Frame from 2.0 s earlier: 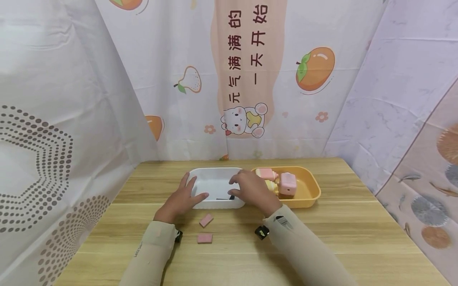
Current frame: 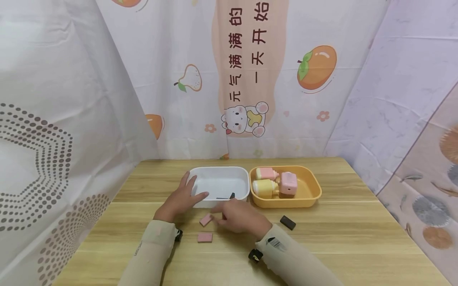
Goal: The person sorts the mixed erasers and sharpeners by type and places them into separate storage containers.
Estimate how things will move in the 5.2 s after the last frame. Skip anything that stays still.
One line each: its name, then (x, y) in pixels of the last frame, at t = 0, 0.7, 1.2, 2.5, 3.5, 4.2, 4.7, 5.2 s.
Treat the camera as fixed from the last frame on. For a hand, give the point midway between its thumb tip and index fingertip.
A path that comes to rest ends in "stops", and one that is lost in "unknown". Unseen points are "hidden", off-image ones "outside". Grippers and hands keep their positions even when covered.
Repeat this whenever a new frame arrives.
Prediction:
pink eraser: (206, 219) (206, 221) (210, 224) (214, 223) (215, 218) (215, 211) (217, 202) (219, 196)
right hand: (209, 219) (209, 229) (214, 230) (217, 225) (217, 217) (218, 210) (220, 202) (220, 196)

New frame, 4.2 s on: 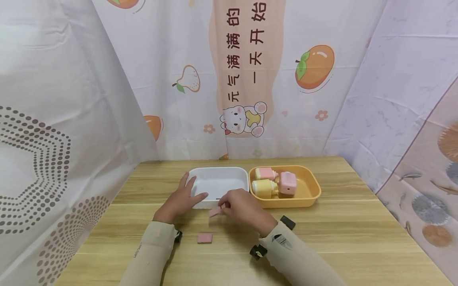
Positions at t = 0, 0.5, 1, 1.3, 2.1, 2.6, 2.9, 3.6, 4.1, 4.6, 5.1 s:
pink eraser: (215, 211) (217, 203) (218, 197) (217, 190) (221, 185) (222, 185) (224, 186) (233, 193) (236, 193) (234, 192) (231, 191)
right hand: (218, 210) (219, 202) (219, 197) (218, 190) (222, 185) (221, 188) (222, 189) (231, 195) (235, 195) (231, 193) (228, 191)

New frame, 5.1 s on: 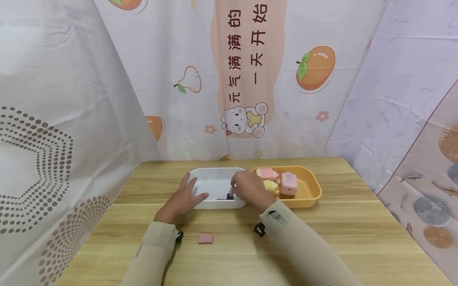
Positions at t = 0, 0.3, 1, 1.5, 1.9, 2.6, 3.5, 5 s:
right hand: (229, 191) (228, 191) (230, 190) (228, 189) (228, 193) (222, 208) (212, 232) (208, 245)

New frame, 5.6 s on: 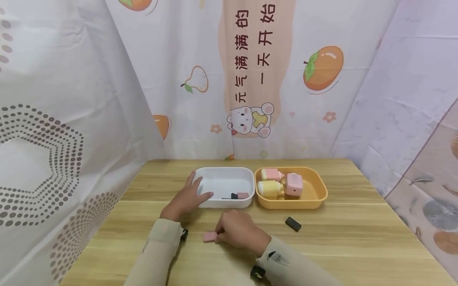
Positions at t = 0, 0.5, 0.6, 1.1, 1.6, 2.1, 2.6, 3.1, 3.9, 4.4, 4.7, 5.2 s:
pink eraser: (210, 237) (212, 234) (211, 232) (214, 225) (214, 214) (217, 203) (221, 192) (227, 182) (233, 179) (233, 181) stops
right hand: (213, 243) (214, 236) (214, 234) (217, 225) (217, 215) (221, 204) (224, 193) (230, 184) (235, 181) (234, 182) (233, 184) (232, 186)

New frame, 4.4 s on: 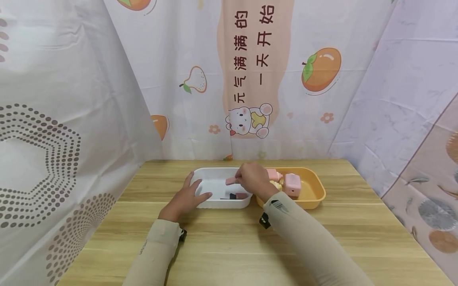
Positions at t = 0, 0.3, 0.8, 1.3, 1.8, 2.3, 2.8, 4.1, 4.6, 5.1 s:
pink eraser: (232, 181) (232, 182) (233, 184) (243, 194) stops
right hand: (233, 183) (232, 184) (231, 186) (234, 182) (235, 181) (241, 184) (247, 188) (283, 220) (297, 234) (298, 235)

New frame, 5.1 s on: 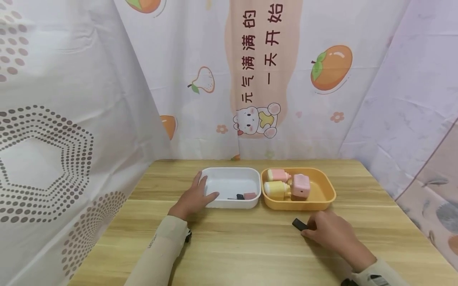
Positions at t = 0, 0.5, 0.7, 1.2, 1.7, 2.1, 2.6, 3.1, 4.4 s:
black eraser: (300, 225) (299, 225) (297, 224) (287, 217) (278, 206) (270, 198) (262, 190) (254, 186) (244, 187)
right hand: (306, 237) (305, 236) (303, 234) (293, 225) (282, 211) (275, 207) (266, 199) (258, 192) (243, 189)

